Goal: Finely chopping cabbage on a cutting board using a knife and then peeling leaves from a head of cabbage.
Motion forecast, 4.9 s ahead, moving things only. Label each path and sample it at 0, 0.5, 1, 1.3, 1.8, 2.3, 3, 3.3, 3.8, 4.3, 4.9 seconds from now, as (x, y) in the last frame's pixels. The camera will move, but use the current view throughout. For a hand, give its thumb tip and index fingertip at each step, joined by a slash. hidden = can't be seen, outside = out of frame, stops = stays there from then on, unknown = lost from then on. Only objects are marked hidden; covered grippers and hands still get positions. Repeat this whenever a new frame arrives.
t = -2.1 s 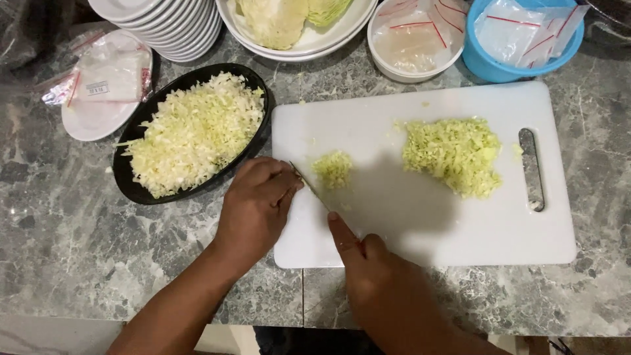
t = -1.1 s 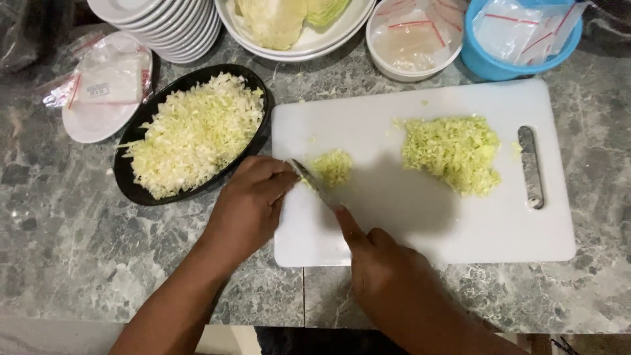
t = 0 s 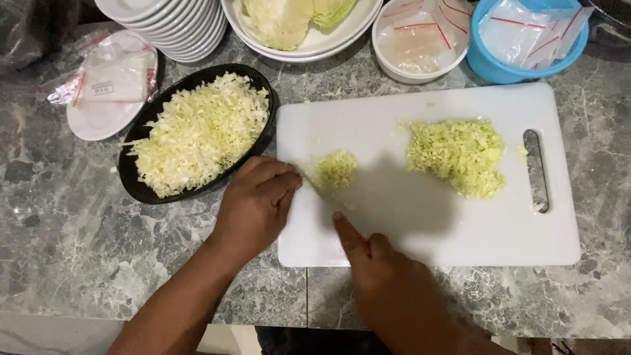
red-handled knife: (335, 212) (337, 233) (315, 205) (377, 185) (388, 222) (369, 207) (409, 184) (487, 133) (499, 118) (494, 106) (400, 239)
small pile of chopped cabbage: (335, 169) (335, 169) (335, 169) (380, 167) (380, 173) (380, 173) (419, 158) hidden hidden hidden hidden
left hand: (295, 185)/(300, 177) (294, 175)/(300, 166) (281, 182)/(288, 164) (292, 184)/(295, 172) (294, 193)/(297, 179) (303, 197)/(306, 183) (306, 204)/(311, 191) (306, 202)/(314, 191) (305, 196)/(312, 181) (307, 198)/(314, 186) (316, 201)/(317, 179)
right hand: (372, 266)/(340, 218) (372, 307)/(343, 234) (340, 264)/(321, 211) (374, 249)/(388, 189) (389, 282)/(387, 230) (387, 262)/(374, 207) (406, 256)/(419, 187) (534, 153)/(512, 135) (536, 133)/(512, 110) (536, 124)/(517, 95) (429, 280)/(413, 240)

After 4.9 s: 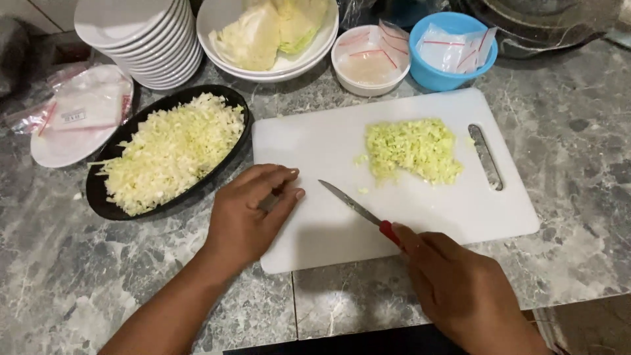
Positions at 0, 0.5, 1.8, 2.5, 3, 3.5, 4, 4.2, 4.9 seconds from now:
red-handled knife: (382, 225) (385, 205) (350, 208) (436, 238) (439, 209) (464, 215) (437, 106) (425, 112) (469, 104)
left hand: (298, 193)/(297, 173) (306, 182)/(309, 181) (283, 183)/(285, 172) (295, 196)/(299, 184) (295, 197)/(300, 185) (301, 199)/(305, 190) (303, 201)/(306, 189) (319, 199)/(326, 179) (372, 137)/(364, 112)
right hand: (415, 262)/(394, 222) (408, 247)/(391, 207) (366, 256)/(355, 208) (464, 272)/(450, 240) (478, 240)/(455, 206) (500, 245)/(483, 212) (471, 113)/(459, 92) (460, 117)/(446, 99) (502, 113)/(491, 93)

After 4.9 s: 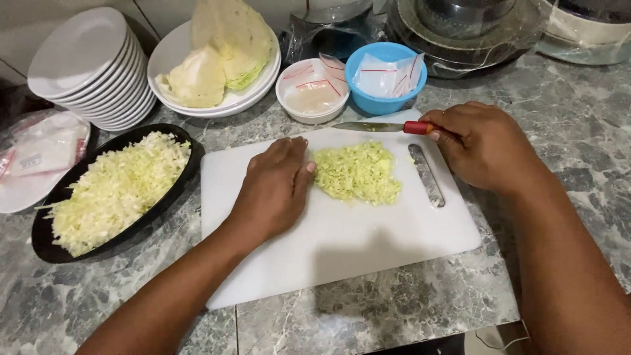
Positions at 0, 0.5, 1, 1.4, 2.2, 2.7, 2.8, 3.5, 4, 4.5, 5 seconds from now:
red-handled knife: (404, 127) (405, 135) (410, 131) (455, 165) (433, 158) (397, 143) (398, 139) (423, 186) (324, 234) (385, 155) (376, 127)
left hand: (309, 165)/(304, 141) (340, 193)/(324, 148) (347, 199)/(335, 150) (340, 194)/(329, 146) (340, 192)/(316, 146) (343, 195)/(321, 158) (339, 193)/(320, 158) (300, 168)/(312, 149) (272, 146)/(291, 141) (289, 156)/(302, 142) (268, 225)/(275, 208)
right hand: (434, 134)/(423, 116) (432, 138)/(418, 124) (439, 138)/(428, 121) (489, 191)/(477, 161) (461, 177)/(460, 152) (425, 148)/(409, 134) (426, 147)/(417, 127) (449, 211)/(449, 186) (349, 271)/(328, 234) (408, 178)/(413, 146) (400, 145)/(399, 118)

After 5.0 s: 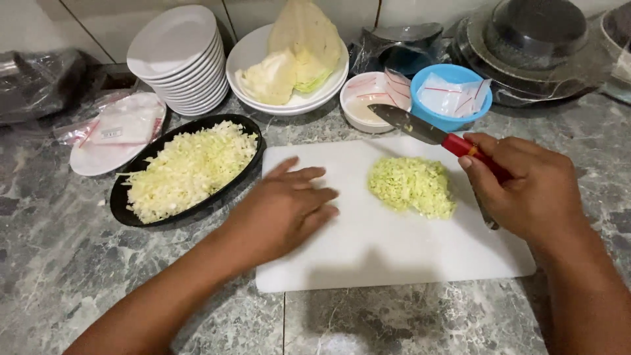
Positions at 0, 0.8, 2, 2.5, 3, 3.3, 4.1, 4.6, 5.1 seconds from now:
red-handled knife: (446, 140) (426, 157) (355, 225) (353, 233) stops
small pale cabbage wedge: (268, 79) (276, 75) (253, 33) (263, 39) (259, 55) (250, 50) (238, 46) (186, 33) (150, 7)
peeled pale cabbage leaves: hidden hidden hidden hidden hidden hidden (269, 71) (259, 65) (254, 83)
left hand: (333, 217)/(339, 202) (298, 89)/(267, 63) (269, 40)/(246, 20) (271, 26)/(267, 39) (265, 52)/(259, 38) (253, 46)/(248, 27) (233, 30)/(233, 23) (172, 15)/(194, 29) outside
right hand: (468, 160)/(470, 134) (451, 176)/(450, 149) (368, 222)/(403, 252) (384, 253)/(365, 230) (374, 227)/(362, 196) (287, 54)/(299, 32) (297, 58)/(271, 56) (280, 63)/(273, 50) (246, 75)/(271, 93)

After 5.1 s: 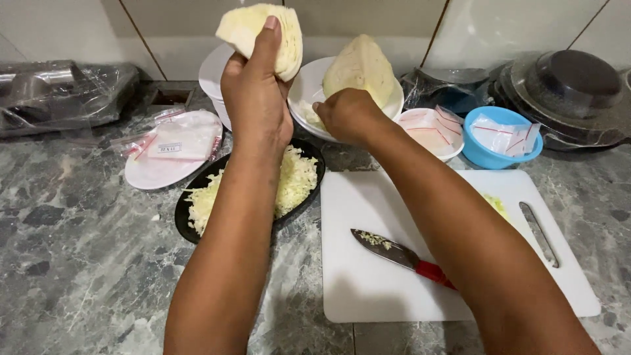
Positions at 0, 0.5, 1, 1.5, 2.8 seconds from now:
small pale cabbage wedge: (264, 38) (266, 31) (266, 33) (269, 36) (362, 112)
peeled pale cabbage leaves: (317, 111) (310, 111) (328, 111) (347, 111) (404, 174)
left hand: (272, 24)/(269, 22) (274, 18)/(272, 16) (276, 20)/(270, 16) (281, 23)/(269, 20) (408, 218)/(400, 157)
right hand: (313, 104)/(330, 121) (317, 112)/(319, 116) (319, 119)/(314, 121) (331, 78)/(328, 78) (432, 166)/(413, 122)

